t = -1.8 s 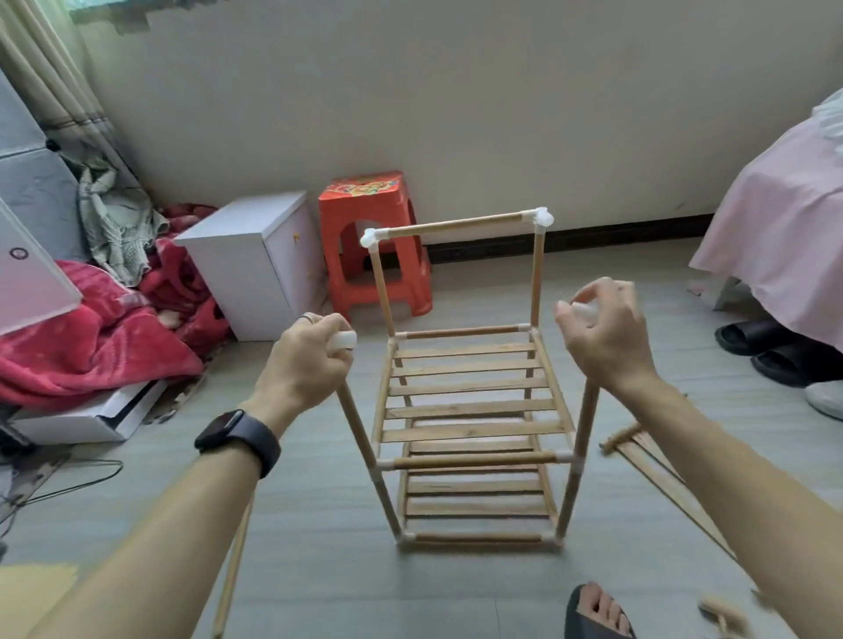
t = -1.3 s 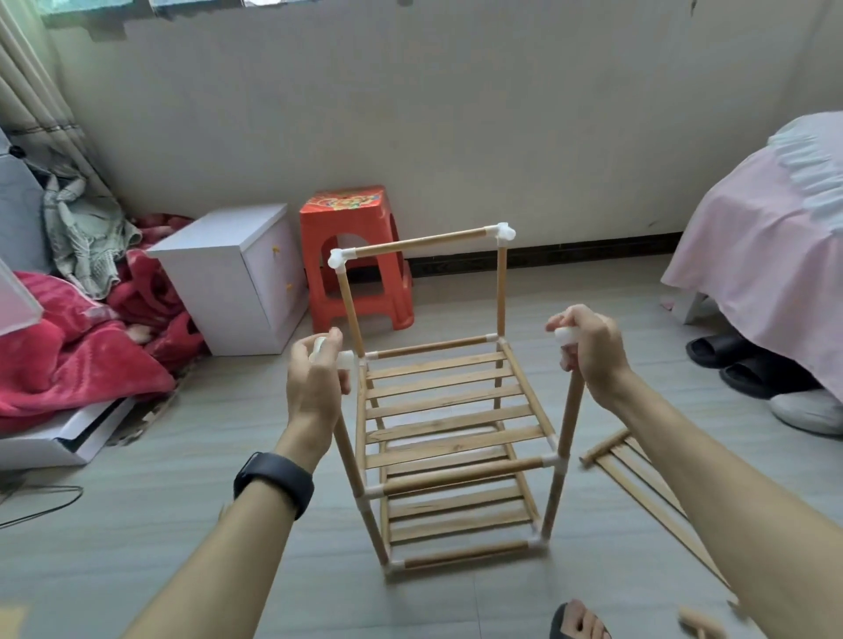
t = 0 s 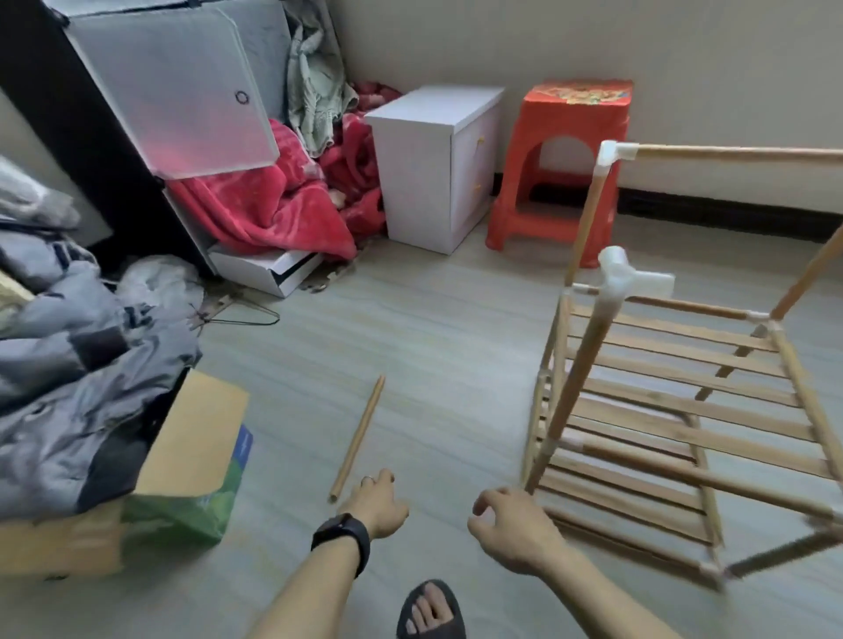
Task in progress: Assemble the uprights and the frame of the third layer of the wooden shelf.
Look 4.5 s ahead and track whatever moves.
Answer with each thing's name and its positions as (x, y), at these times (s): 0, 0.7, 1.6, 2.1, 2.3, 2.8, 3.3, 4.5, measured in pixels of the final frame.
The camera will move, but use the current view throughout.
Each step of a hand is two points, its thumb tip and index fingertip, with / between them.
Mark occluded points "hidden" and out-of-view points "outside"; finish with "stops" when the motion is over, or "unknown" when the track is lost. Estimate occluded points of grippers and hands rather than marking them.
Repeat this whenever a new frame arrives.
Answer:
wooden shelf frame: (685, 389) (685, 389) (685, 389) (644, 394) (641, 398) (648, 413) (637, 426) (622, 398)
wooden rod: (357, 439) (365, 446) outside outside outside outside outside (787, 319)
left hand: (404, 500)/(391, 473) (369, 500)/(364, 508) (714, 197)/(727, 158) (599, 250)/(607, 310) (602, 253)/(602, 305) (574, 248)/(594, 265) (575, 250)/(593, 249) outside
right hand: (469, 514)/(473, 511) (458, 540)/(474, 534) outside outside/(841, 328) outside/(804, 330) outside/(794, 324) (779, 298)/(742, 321) outside

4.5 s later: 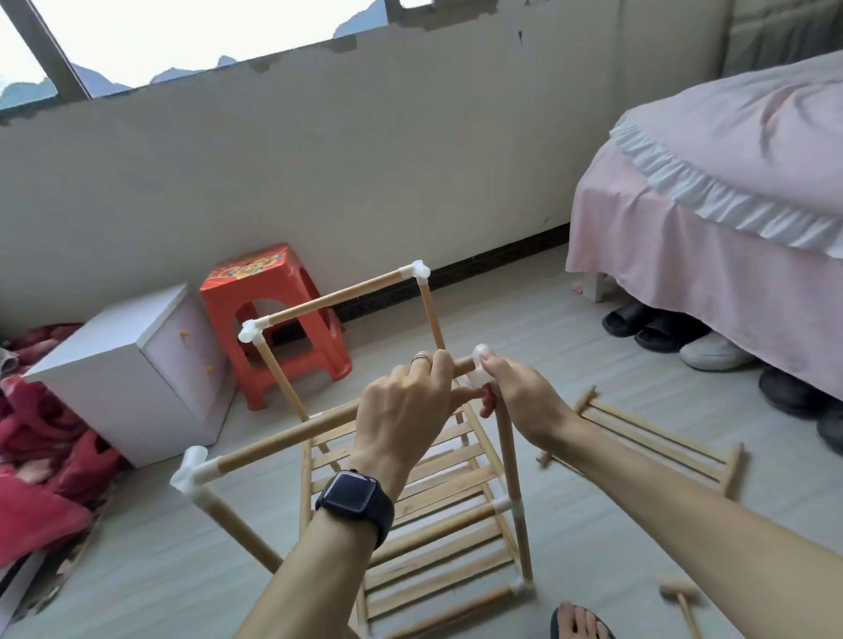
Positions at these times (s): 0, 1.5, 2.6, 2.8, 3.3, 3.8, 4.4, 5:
wooden shelf frame: (395, 474) (405, 485) (400, 470) (401, 470) (393, 473) (390, 469) (368, 487) (392, 474)
wooden rod: (342, 415) (347, 419) (371, 411) (373, 414) (371, 416) (353, 401) (312, 418) hidden
left hand: (475, 388)/(430, 380) (476, 381)/(435, 398) (203, 434)/(220, 450) (203, 435)/(224, 452) (194, 437)/(225, 452) (191, 424)/(213, 434) (444, 397)/(431, 365) (581, 570)/(576, 542)
right hand: (483, 344)/(468, 384) (494, 349)/(471, 384) (468, 350)/(472, 373) (468, 352)/(476, 375) (465, 344)/(463, 369) (463, 329)/(460, 348) (502, 381)/(483, 401) (691, 530)/(725, 553)

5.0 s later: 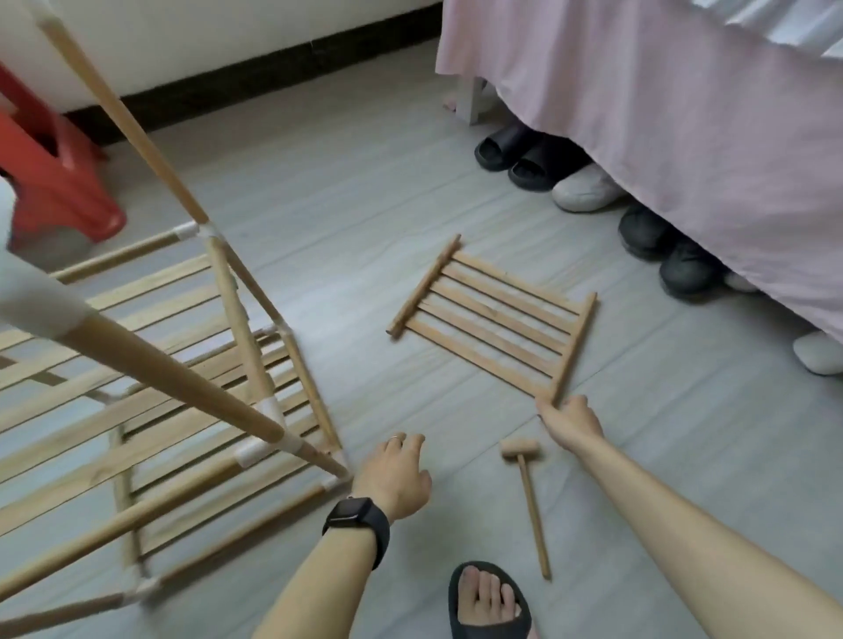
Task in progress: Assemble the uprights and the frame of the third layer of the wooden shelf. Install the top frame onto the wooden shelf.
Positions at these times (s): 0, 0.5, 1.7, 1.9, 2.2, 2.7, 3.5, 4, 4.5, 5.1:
wooden shelf frame: (165, 395) (165, 395) (165, 395) (165, 395) (150, 398) (134, 412) (116, 422) (90, 426) (76, 432) outside
right hand: (539, 395)/(564, 409) (570, 388)/(575, 398) unknown

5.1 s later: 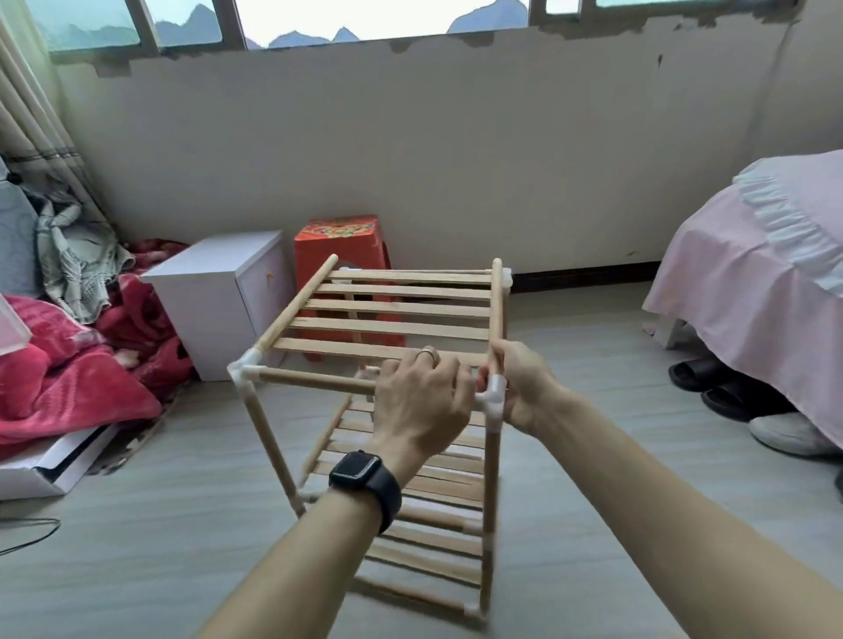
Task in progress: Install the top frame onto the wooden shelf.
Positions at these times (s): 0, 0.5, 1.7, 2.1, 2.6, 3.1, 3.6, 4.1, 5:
wooden shelf frame: (402, 455) (407, 463) (403, 462) (411, 465) (415, 456) (417, 458) (426, 450) stops
wooden rod: (362, 386) (343, 390) (309, 383) (330, 379) (386, 393) (420, 383) (423, 384) (421, 385) (429, 385)
slatted wooden panel: (395, 311) (402, 313) (396, 323) (405, 311) (406, 318) (415, 313) stops
left hand: (461, 364)/(448, 392) (473, 415)/(445, 406) (419, 415)/(407, 382) (464, 387)/(455, 383) (484, 377)/(466, 341) (379, 386)/(358, 353) (385, 379)/(369, 357) (403, 376)/(391, 357) (413, 378)/(409, 352)
right hand: (491, 343)/(479, 358) (458, 365)/(453, 369) (427, 385)/(418, 394) (470, 357)/(425, 379) (496, 353)/(523, 321) (462, 383)/(456, 351) (471, 391)/(476, 358) (481, 375)/(485, 362) (477, 379)/(482, 367)

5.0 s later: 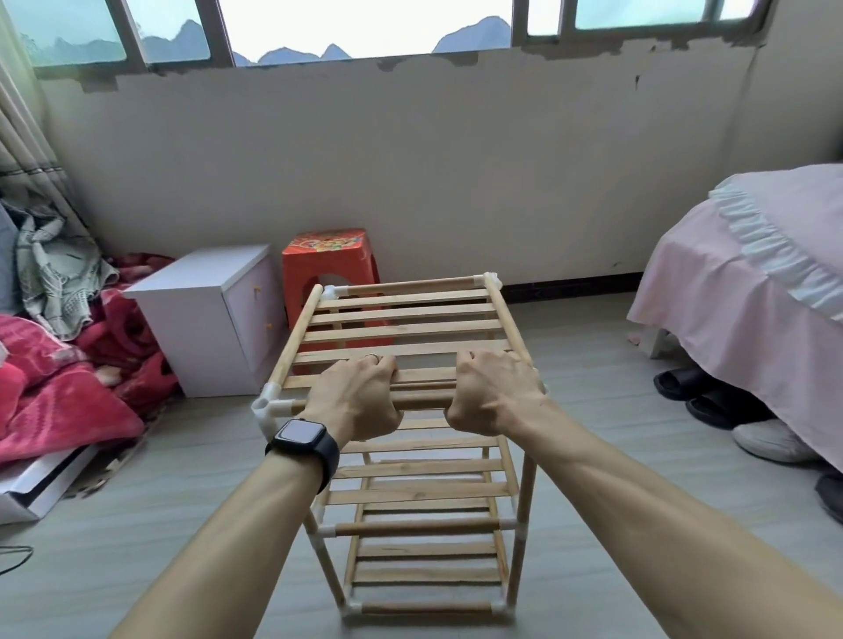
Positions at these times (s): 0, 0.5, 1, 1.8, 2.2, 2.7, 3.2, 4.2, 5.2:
wooden shelf frame: (415, 464) (418, 467) (446, 458) (467, 476) (465, 482) (467, 479) (469, 481) (482, 424) (436, 437)
wooden rod: (415, 401) (416, 404) (562, 365) (573, 337) (573, 337) (573, 337) (573, 337) (499, 267) (378, 340)
slatted wooden panel: (402, 329) (394, 336) (452, 344) (477, 352) (478, 351) (472, 353) (471, 356) (488, 303) (439, 324)
left hand: (399, 394)/(395, 368) (420, 395)/(412, 375) (364, 331)/(353, 313) (400, 425)/(394, 423) (404, 422)/(387, 422) (374, 411)/(389, 425) (391, 410)/(380, 418) (390, 340)/(379, 326) (494, 398)/(499, 404)
right hand: (463, 394)/(467, 382) (470, 395)/(476, 386) (592, 331)/(590, 298) (416, 431)/(414, 414) (417, 420)/(418, 404) (412, 426)/(414, 412) (402, 428)/(404, 414) (496, 367)/(505, 345) (521, 367)/(518, 347)

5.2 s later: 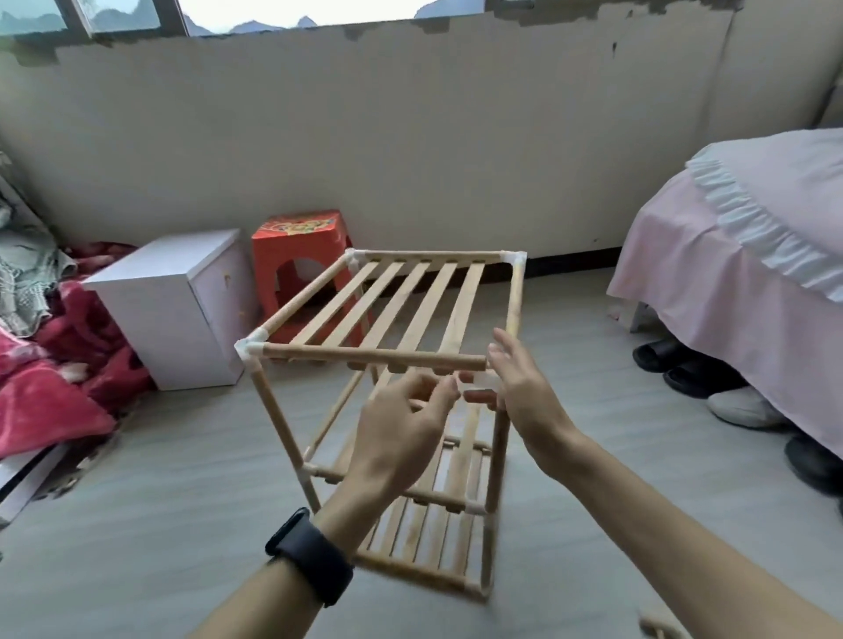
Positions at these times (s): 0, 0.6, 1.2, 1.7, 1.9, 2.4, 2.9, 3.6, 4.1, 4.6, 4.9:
wooden shelf frame: (402, 422) (411, 419) (408, 424) (392, 425) (374, 432) (392, 458) (379, 443) (378, 440) (378, 437) (374, 435) (368, 440)
wooden rod: (306, 296) (306, 296) (306, 296) (306, 296) (267, 313) (295, 285) (317, 277) (334, 269) (320, 267) (326, 263) (384, 263)
slatted wooden panel: (398, 303) (401, 313) (391, 321) (375, 323) (367, 319) (363, 336) (360, 320) (359, 317) (360, 315) (362, 314) (366, 317)
left hand: (458, 379)/(464, 385) (495, 391)/(470, 372) (510, 391)/(490, 371) (507, 398)/(482, 372) (469, 372)/(438, 375) (376, 453)/(364, 401) (333, 402)/(331, 378) (329, 389)/(308, 375) (326, 392)/(298, 378) (296, 377)/(287, 371) (263, 379)/(281, 329)
right hand: (489, 346)/(486, 325) (496, 369)/(491, 390) (509, 363)/(501, 378) (495, 359)/(473, 372) (477, 380)/(431, 407) (436, 412)/(406, 346) (422, 374)/(413, 348) (429, 368)/(434, 357) (423, 370)/(422, 344) (419, 370)/(423, 356) (320, 412)/(347, 400)

